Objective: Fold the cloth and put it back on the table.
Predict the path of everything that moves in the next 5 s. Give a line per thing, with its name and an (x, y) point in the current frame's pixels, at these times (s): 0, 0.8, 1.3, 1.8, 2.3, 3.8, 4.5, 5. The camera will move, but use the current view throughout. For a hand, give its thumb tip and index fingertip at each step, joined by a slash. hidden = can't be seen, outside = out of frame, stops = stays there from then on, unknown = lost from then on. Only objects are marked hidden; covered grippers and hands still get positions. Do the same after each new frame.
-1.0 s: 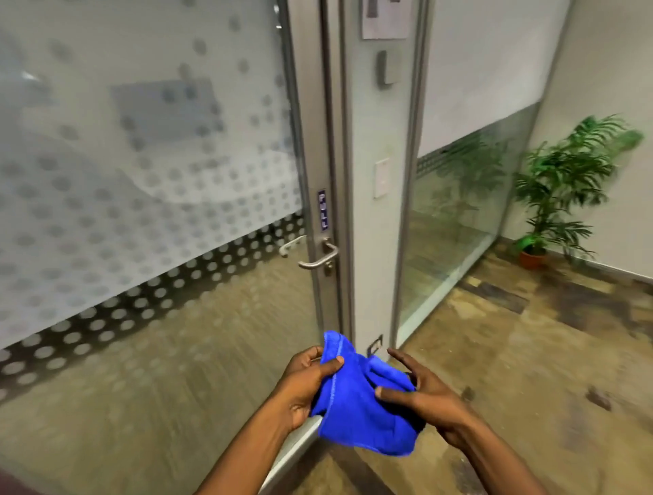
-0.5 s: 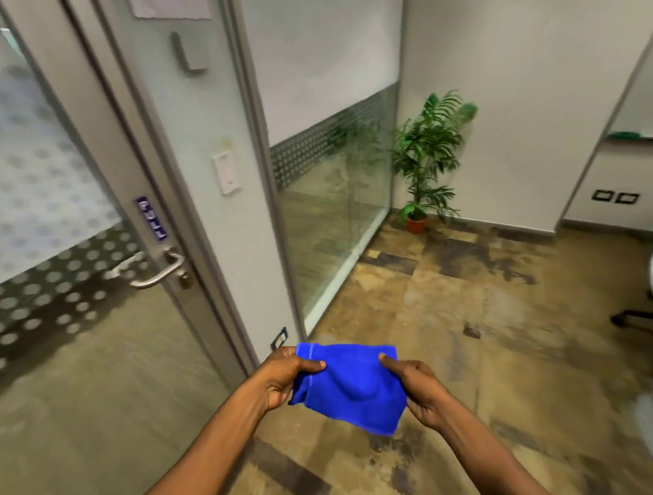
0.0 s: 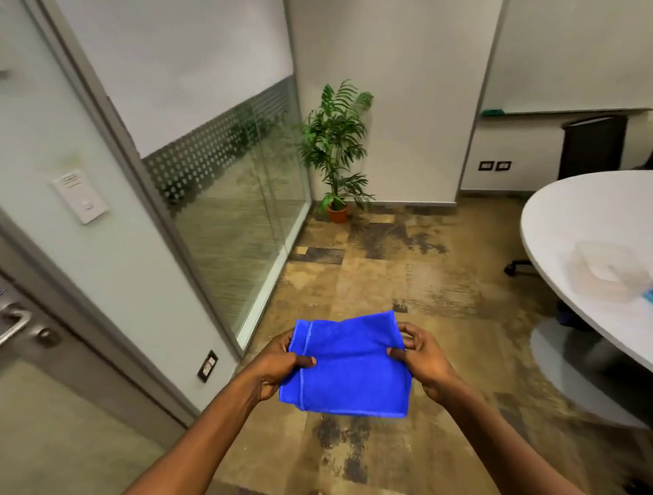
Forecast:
blue cloth: (349, 367) (441, 227) (521, 217) (632, 227) (647, 206) (617, 226) (634, 217) (634, 217)
clear spray bottle with blue trigger: (649, 295) (649, 295) (649, 295) (649, 295) (649, 295) (649, 295) (649, 295) outside
left hand: (315, 365)/(320, 339) (397, 240)/(403, 229) (489, 227)/(485, 214) (575, 230)/(596, 211) (595, 213)/(613, 209) (588, 257)/(586, 256) outside outside
right hand: (391, 357)/(384, 335) (491, 238)/(478, 236) (548, 235)/(555, 224) (635, 255)/(629, 242) outside/(648, 229) (609, 273)/(606, 269) outside outside

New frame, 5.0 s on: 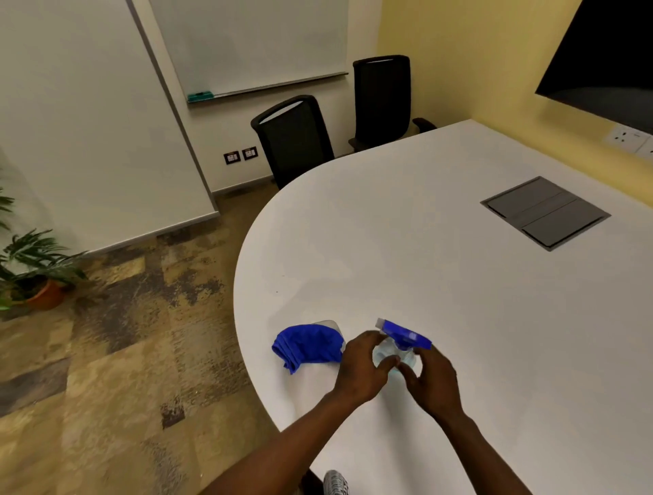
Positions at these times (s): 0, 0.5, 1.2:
clear spray bottle with blue trigger: (398, 350) (337, 343) (326, 379)
left hand: (396, 355)/(385, 337) (335, 353)/(324, 330) (329, 389)/(312, 369)
right hand: (398, 366)/(407, 351) (340, 356)/(341, 337) (334, 392)/(333, 362)

